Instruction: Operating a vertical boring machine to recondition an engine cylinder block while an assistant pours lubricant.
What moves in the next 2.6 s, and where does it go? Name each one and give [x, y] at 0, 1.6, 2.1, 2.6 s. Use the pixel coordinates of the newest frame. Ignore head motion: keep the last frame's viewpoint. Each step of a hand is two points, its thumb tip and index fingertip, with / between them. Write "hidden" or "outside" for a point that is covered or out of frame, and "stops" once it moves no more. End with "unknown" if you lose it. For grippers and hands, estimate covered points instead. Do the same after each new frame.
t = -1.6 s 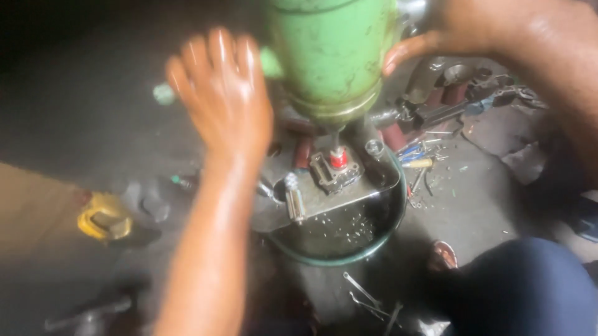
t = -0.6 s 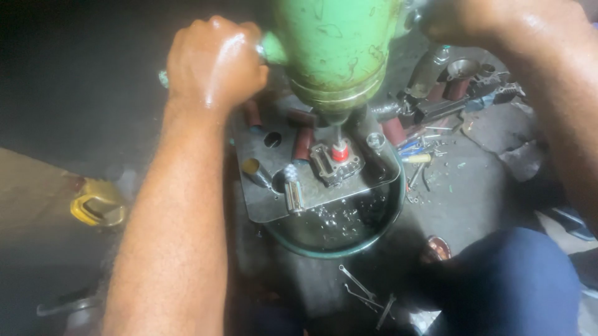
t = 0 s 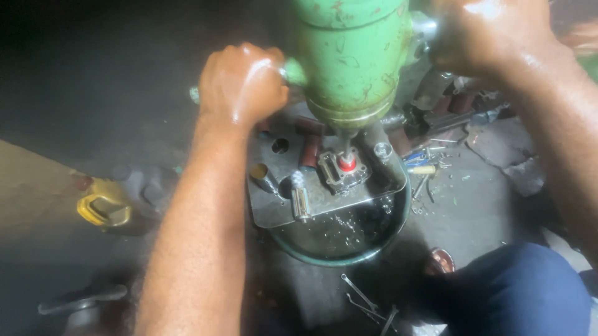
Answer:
green boring machine with side handles: [353, 58] [339, 50] [342, 53] [343, 68]
red-topped honing tool: [348, 164] [338, 156] [340, 161] [343, 169]
left hand: [271, 83]/[268, 73] [254, 74]/[252, 68] [244, 55]/[241, 36] [249, 81]/[239, 64]

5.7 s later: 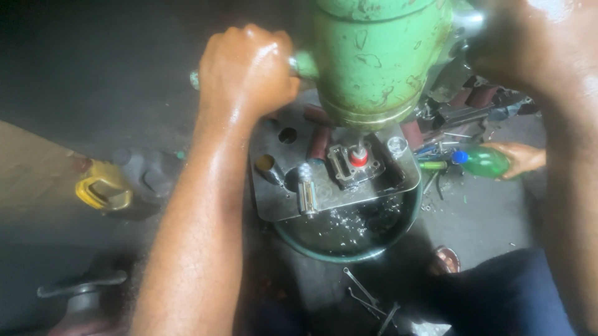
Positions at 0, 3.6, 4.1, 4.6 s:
green boring machine with side handles: [372, 58] [361, 57] [357, 43] [363, 48]
red-topped honing tool: [359, 159] [347, 156] [344, 152] [344, 151]
left hand: [286, 74]/[276, 60] [261, 73]/[260, 65] [247, 50]/[247, 30] [257, 59]/[249, 50]
right hand: [487, 41]/[484, 33] [563, 100]/[553, 87] unknown

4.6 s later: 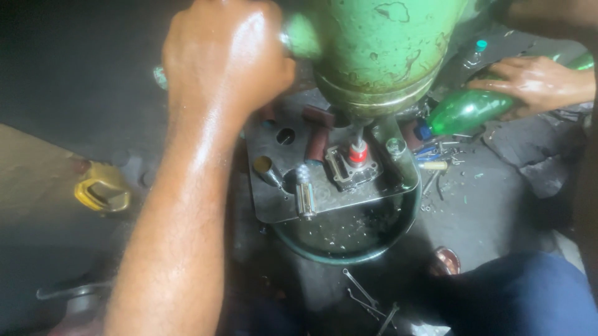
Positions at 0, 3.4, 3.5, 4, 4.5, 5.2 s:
green boring machine with side handles: [383, 45] [381, 48] [390, 46] [388, 34] [386, 22] [386, 22]
red-topped honing tool: [358, 155] [359, 155] [359, 155] hidden hidden [453, 146]
left hand: [268, 56]/[259, 47] [267, 37]/[268, 10] [280, 32]/outside [346, 59]/[347, 5] [401, 197]/[384, 154] [391, 213]/[376, 173]

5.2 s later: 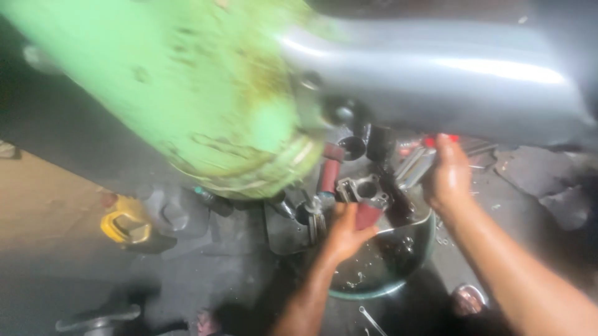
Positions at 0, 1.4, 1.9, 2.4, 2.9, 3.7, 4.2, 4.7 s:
red-topped honing tool: [418, 162] [378, 214] [385, 216] [367, 215] [358, 220] [363, 252] [357, 228] [353, 214]
curled maroon sandpaper: [368, 216] [264, 201] stops
rolled grey metal shim: [284, 205] [287, 211] [288, 210] [341, 218] [361, 235] [363, 262] [361, 248] [355, 229]
blue-capped clear bottle of dark oil: [378, 124] [378, 124] [378, 124] [378, 124] [378, 124] [378, 124] [378, 124] [403, 131]
left hand: [375, 229]/[357, 189] [294, 232]/[286, 223] [296, 227]/[280, 214] [350, 222]/[345, 222] [346, 217]/[338, 202] [378, 270]/[368, 229] [372, 254]/[365, 222] [366, 213]/[360, 197]
right hand: [441, 134]/[425, 134] [380, 183]/[371, 183] [385, 185]/[378, 186] [361, 191]/[353, 192] [369, 182]/[353, 184] [347, 242]/[351, 231] [363, 174]/[363, 160] [408, 133]/[431, 109]

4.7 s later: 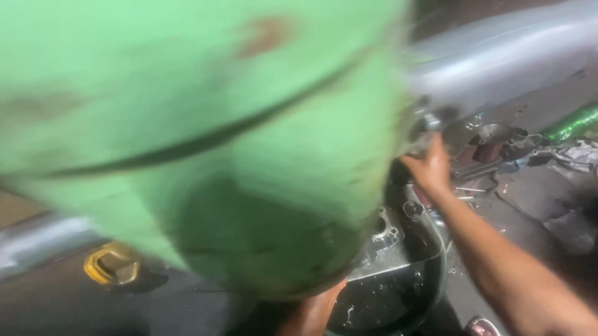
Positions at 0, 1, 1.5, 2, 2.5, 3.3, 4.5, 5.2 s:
red-topped honing tool: [355, 245] [349, 216] [352, 214] [348, 210] [364, 237] [350, 215] [358, 218] [360, 226]
rolled grey metal shim: [358, 262] [342, 224] [345, 219] [351, 225] [364, 242] [355, 235] [360, 234] [363, 247]
blue-capped clear bottle of dark oil: [407, 170] [473, 186] [478, 171] [476, 159] [492, 158] [501, 176] [487, 155] [496, 168]
left hand: [368, 243]/[358, 225] [350, 239]/[335, 214] [341, 230]/[336, 208] [367, 225]/[358, 199] [361, 210]/[362, 198] [364, 227]/[352, 202] [369, 223]/[345, 193] [369, 226]/[364, 212]
right hand: [402, 158]/[422, 133] [417, 217]/[413, 200] [412, 203]/[414, 195] [415, 193]/[415, 186] [432, 196]/[428, 185] [429, 211]/[423, 193] [428, 196]/[432, 190] [429, 215]/[423, 200]

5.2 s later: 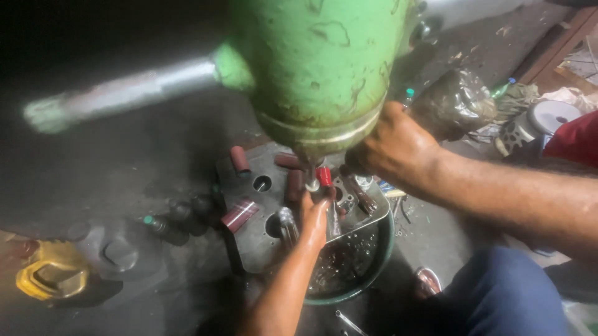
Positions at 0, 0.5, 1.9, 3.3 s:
blue-capped clear bottle of dark oil: [430, 119] [428, 140] [430, 162] [339, 127]
left hand: [336, 194]/[331, 185] [323, 191]/[320, 186] [325, 179]/[326, 177] [344, 210]/[329, 176]
right hand: [384, 165]/[379, 155] [380, 179]/[379, 171] [423, 171]/[407, 159] [327, 191]/[323, 172]

